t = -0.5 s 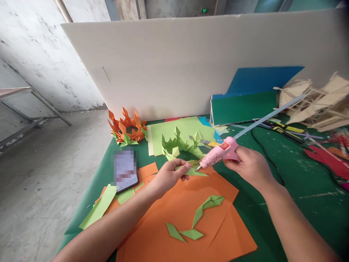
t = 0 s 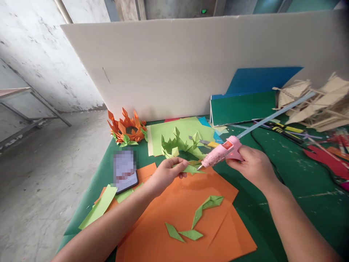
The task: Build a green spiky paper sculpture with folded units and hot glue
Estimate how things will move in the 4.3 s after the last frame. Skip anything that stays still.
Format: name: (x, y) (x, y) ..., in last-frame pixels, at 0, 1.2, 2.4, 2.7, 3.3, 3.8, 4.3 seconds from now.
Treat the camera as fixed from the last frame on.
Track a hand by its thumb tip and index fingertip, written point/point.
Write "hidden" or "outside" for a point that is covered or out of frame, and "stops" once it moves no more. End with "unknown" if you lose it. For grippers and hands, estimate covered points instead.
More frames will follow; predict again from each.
pink hot glue gun: (222, 151) (232, 147) (219, 160) (213, 165) stops
folded green paper unit: (190, 169) (191, 168) (192, 173) (196, 160) (196, 155) (205, 133) (194, 140)
left hand: (190, 161)/(187, 168) (190, 163)/(188, 165) (189, 166)/(188, 162) (197, 177)/(188, 179) (188, 164)/(185, 162) (187, 165)/(182, 166) (184, 161)/(183, 166)
right hand: (231, 156)/(237, 161) (236, 154)/(242, 154) (192, 167)/(196, 174) (196, 157)/(198, 161) (195, 152)/(196, 155) (208, 131)/(210, 131) (192, 142)/(199, 144)

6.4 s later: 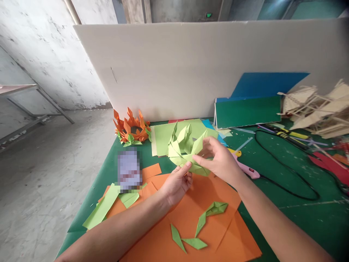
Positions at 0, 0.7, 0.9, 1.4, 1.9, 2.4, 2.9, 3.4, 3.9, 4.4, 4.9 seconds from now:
pink hot glue gun: (243, 167) (243, 167) (243, 167) (243, 167) (243, 167) (243, 167) (243, 167) (236, 164) (249, 151) (231, 159) (230, 159)
green spiky paper sculpture: (189, 149) (189, 149) (188, 149) (188, 149) (187, 149) (189, 148) (198, 154) stops
folded green paper unit: (201, 223) (201, 223) (201, 223) (201, 223) (201, 223) (201, 223) (201, 223) (201, 199) (201, 177) (202, 178) (201, 176)
left hand: (191, 163)/(187, 166) (192, 165)/(188, 167) (193, 166)/(188, 169) (193, 166)/(187, 170) (192, 166)/(187, 168) (192, 165)/(187, 167) (200, 174)/(195, 184) (207, 222)/(207, 223) (201, 168)/(194, 171) stops
right hand: (194, 156)/(199, 148) (195, 160)/(199, 143) (197, 159)/(199, 143) (196, 160)/(198, 142) (197, 160)/(198, 141) (197, 157)/(199, 137) (247, 149)/(243, 150) (237, 171)/(238, 166) (240, 159)/(242, 148) (232, 164)/(236, 165) (233, 162)/(233, 162)

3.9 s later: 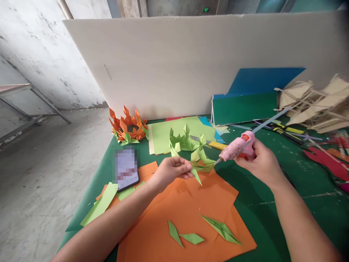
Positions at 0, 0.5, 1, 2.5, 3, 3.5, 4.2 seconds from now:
pink hot glue gun: (239, 146) (221, 155) (221, 155) (233, 154) (245, 142) (240, 152) (242, 157)
folded green paper unit: (195, 174) (197, 175) (195, 173) (193, 166) (195, 168) (192, 170) (198, 184)
left hand: (195, 165)/(189, 168) (195, 165)/(188, 170) (194, 163)/(187, 168) (190, 158)/(185, 163) (193, 162)/(187, 166) (192, 163)/(188, 162) (199, 175)/(190, 166)
right hand: (234, 156)/(237, 144) (227, 160)/(230, 162) (228, 158)/(227, 159) (233, 162)/(232, 151) (242, 150)/(248, 150) (238, 157)/(252, 159) (201, 172)/(194, 171)

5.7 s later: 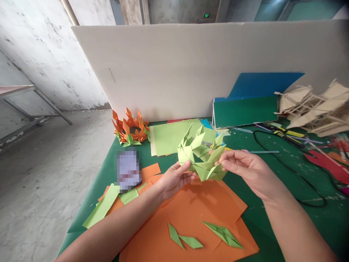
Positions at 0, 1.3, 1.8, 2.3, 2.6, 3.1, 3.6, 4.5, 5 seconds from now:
green spiky paper sculpture: (201, 154) (194, 152) (190, 151) (189, 151) (189, 151) (188, 150) stops
folded green paper unit: (216, 155) (201, 144) (196, 143) (195, 143) (194, 142) (194, 141) (193, 140) stops
right hand: (222, 162)/(222, 165) (206, 150)/(206, 152) (203, 149)/(202, 154) (201, 151)/(201, 157) (201, 151)/(198, 153) (199, 148)/(200, 156) (197, 149)/(194, 155) (195, 149)/(192, 154) (195, 150)/(190, 154)

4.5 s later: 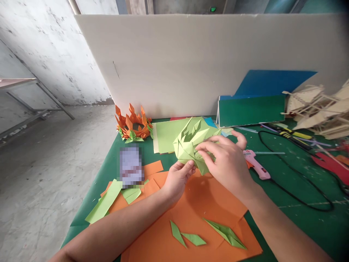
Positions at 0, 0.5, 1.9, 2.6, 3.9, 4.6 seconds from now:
pink hot glue gun: (252, 161) (252, 161) (248, 157) (252, 146) (235, 152) (238, 150)
green spiky paper sculpture: (195, 146) (195, 145) (191, 140) (189, 138) stops
folded green paper unit: (226, 234) (226, 234) (226, 234) (226, 234) (211, 182) (205, 175)
left hand: (194, 161)/(194, 162) (194, 161)/(194, 161) (178, 151)/(173, 141) (189, 172)/(190, 170) (208, 174)/(203, 173) (209, 176)/(205, 169)
right hand: (204, 147)/(200, 152) (204, 148)/(198, 152) (253, 168)/(253, 168) (254, 160)/(253, 158) (232, 163)/(233, 158) (234, 161)/(236, 155)

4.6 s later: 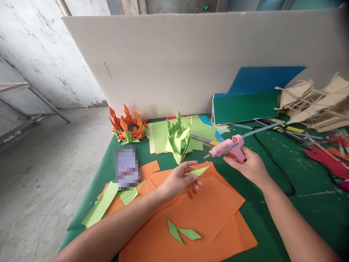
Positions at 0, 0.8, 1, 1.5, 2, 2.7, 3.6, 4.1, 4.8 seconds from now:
pink hot glue gun: (229, 147) (223, 153) (223, 153) (225, 153) (227, 151) (227, 150) (228, 153) stops
folded green paper unit: (197, 173) (191, 168) (191, 168) (190, 167) (191, 165) (187, 156) (196, 153) (187, 139) (178, 149)
left hand: (201, 174)/(198, 167) (195, 163)/(195, 165) (194, 163)/(195, 165) (192, 162)/(193, 164) (190, 161)/(192, 163) (184, 154)/(180, 151) (171, 148)/(175, 139) (174, 145)/(181, 127) (169, 155)/(165, 124)
right hand: (225, 158)/(228, 152) (226, 161)/(228, 158) (227, 161)/(228, 157) (232, 159)/(230, 155) (235, 158)/(234, 156) (231, 152)/(236, 157) (195, 148)/(196, 151) (191, 137)/(194, 137) (181, 150)/(180, 150)

